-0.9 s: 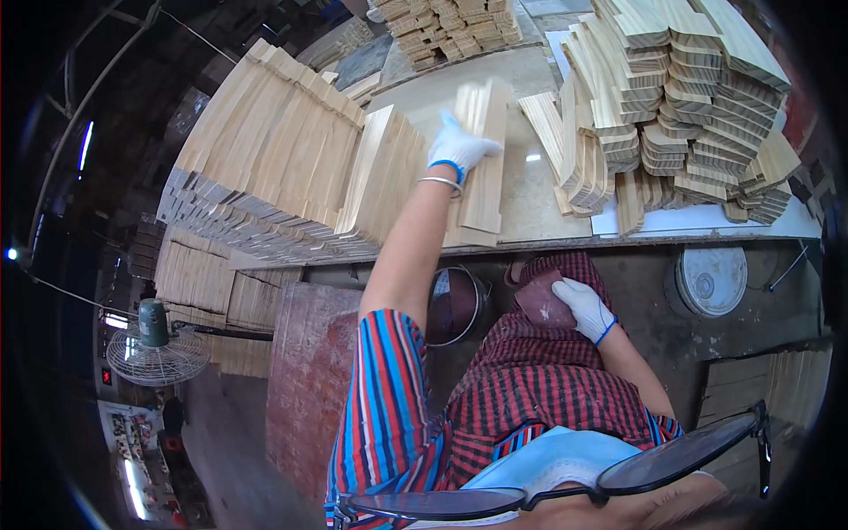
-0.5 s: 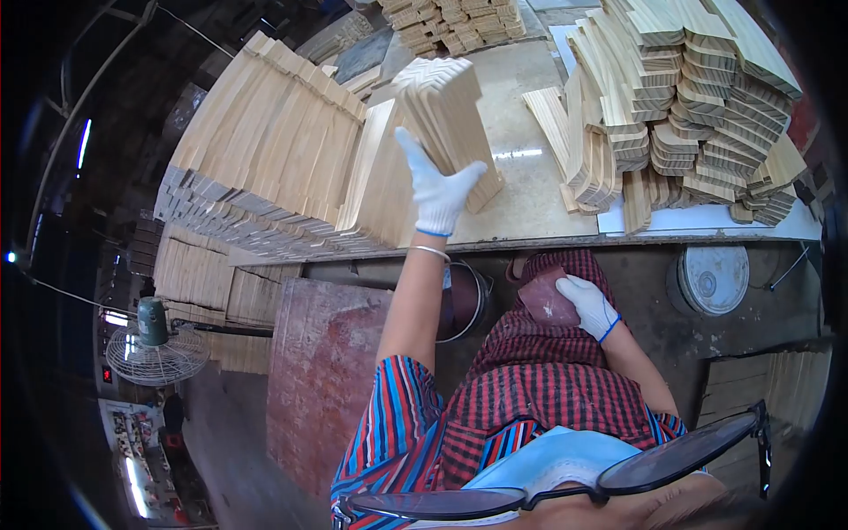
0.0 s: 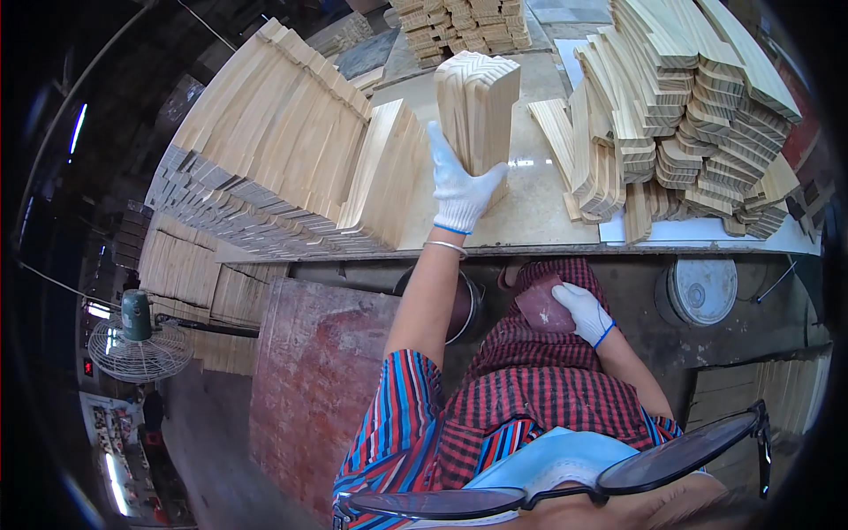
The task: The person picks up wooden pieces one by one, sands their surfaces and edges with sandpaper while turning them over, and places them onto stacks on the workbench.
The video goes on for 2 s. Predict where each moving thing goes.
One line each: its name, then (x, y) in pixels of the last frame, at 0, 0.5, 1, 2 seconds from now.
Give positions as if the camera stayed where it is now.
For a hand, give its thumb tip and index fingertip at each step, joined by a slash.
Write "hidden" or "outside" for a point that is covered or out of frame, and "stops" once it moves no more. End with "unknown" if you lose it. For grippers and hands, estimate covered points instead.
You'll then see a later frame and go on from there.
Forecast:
bundle of light wooden slats: (477, 126) (468, 167) (471, 166) (483, 115)
left hand: (501, 167)/(421, 127) (491, 179)/(458, 142) (489, 184)/(454, 141) (483, 174)/(428, 120)
right hand: (555, 289)/(543, 288) (558, 289)/(546, 289) (556, 289)/(544, 289) (566, 294)/(556, 274)

